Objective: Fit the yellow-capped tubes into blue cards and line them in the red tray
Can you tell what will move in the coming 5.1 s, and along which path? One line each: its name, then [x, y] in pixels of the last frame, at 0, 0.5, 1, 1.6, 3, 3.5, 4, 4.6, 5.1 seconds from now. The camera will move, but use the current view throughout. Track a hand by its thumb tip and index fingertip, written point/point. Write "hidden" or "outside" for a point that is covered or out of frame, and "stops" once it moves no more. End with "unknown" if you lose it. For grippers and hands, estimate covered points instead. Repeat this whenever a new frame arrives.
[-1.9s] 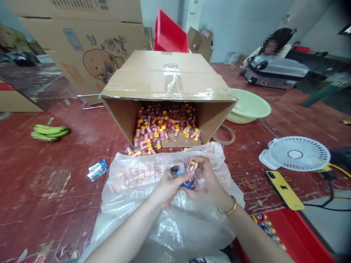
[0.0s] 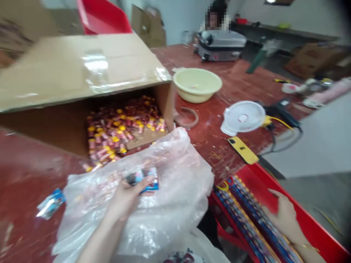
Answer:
stack of blue cards: [143, 180] [120, 190] [117, 184] [119, 185] [129, 177] [137, 176] [127, 183] [113, 193] [117, 190]
yellow-capped tube: hidden hidden [115, 149] [123, 160] [144, 169] [291, 232] [275, 228] hidden hidden
yellow-capped tube: hidden hidden hidden hidden hidden hidden hidden [144, 129] [142, 145]
left hand: [154, 175]/[151, 174] [126, 184]/[135, 184] [131, 183]/[129, 182] [134, 182]/[130, 180] [136, 173]/[142, 166] [149, 170]/[148, 168] unknown
right hand: [255, 200]/[260, 189] [114, 144]/[117, 140] [117, 160]/[127, 140] [130, 168]/[130, 159] [145, 185]/[147, 162] [283, 212]/[293, 216] [273, 220]/[285, 214] [145, 132]/[144, 128] [140, 147]/[142, 134]

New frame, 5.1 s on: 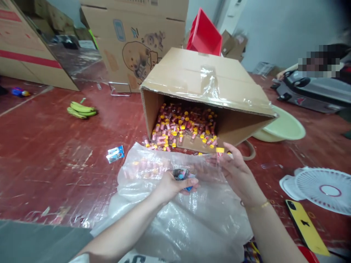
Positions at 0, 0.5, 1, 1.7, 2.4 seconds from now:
stack of blue cards: [184, 178] [184, 180] [191, 175] [193, 178] [193, 179]
yellow-capped tube: [220, 155] [202, 165] [204, 178] [206, 180] [206, 180]
left hand: [198, 180]/[196, 182] [202, 183]/[199, 181] [208, 175]/[208, 179] [210, 180]/[207, 183] [212, 182]/[209, 186]
right hand: [221, 156]/[222, 145] [202, 173]/[206, 167] [191, 193]/[204, 172] [194, 194]/[205, 174] [194, 194]/[205, 173]

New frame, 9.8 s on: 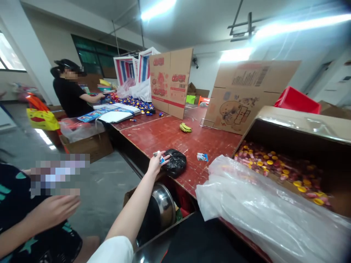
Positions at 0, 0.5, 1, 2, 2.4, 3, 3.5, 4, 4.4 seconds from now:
stack of blue cards: [161, 159] [221, 230] outside [308, 173] [305, 174] [306, 178] [310, 181] [324, 182] [325, 189]
yellow-capped tube: hidden hidden hidden hidden hidden outside [336, 179] [344, 189] outside
black plastic bag: [174, 163] [173, 153] stops
left hand: [161, 151]/[164, 151] [232, 226]/[241, 233] outside [333, 176]/[327, 183] [326, 176]/[316, 182] [332, 188]/[317, 189] [335, 185]/[327, 192] outside/[348, 196] [349, 194]/[336, 199]

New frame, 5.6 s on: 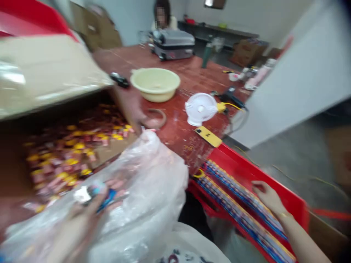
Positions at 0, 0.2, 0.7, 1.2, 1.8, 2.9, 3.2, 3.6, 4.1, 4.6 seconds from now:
stack of blue cards: [96, 196] [93, 200] [81, 209] [89, 204] [90, 205] [83, 203] [93, 202] [132, 189] [120, 194] [106, 199]
yellow-capped tube: hidden hidden [119, 141] [85, 170] [93, 180] [105, 191] [108, 185] [176, 174] [274, 216] hidden
left hand: [115, 188]/[116, 186] [107, 191]/[111, 192] [91, 198]/[103, 196] [107, 204]/[104, 200] [107, 205]/[109, 195] [93, 193]/[107, 189] [108, 197]/[113, 187] [142, 184]/[141, 180] unknown
right hand: [247, 181]/[247, 183] [179, 166]/[177, 164] [113, 144]/[116, 139] [85, 184]/[93, 166] [93, 187]/[96, 173] [108, 211]/[101, 184] [104, 195]/[116, 171] [183, 175]/[189, 163] [269, 200]/[271, 200] [234, 177]/[233, 176]

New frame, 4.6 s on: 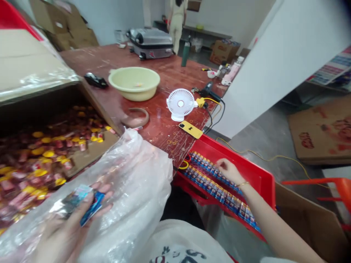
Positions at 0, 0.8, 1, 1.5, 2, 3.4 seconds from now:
stack of blue cards: [80, 203] [46, 232] [46, 231] [61, 215] [61, 219] [68, 216]
yellow-capped tube: hidden hidden [88, 145] [90, 154] [43, 192] [72, 189]
left hand: [99, 190]/[100, 189] [58, 220]/[76, 211] [48, 222]/[75, 213] [71, 206]/[82, 200] [82, 211]/[75, 218] [84, 206]/[90, 193]
right hand: [216, 165]/[215, 165] [103, 159]/[99, 160] [86, 147]/[87, 143] [90, 151]/[91, 142] [53, 187]/[48, 185] [68, 183]/[81, 178]

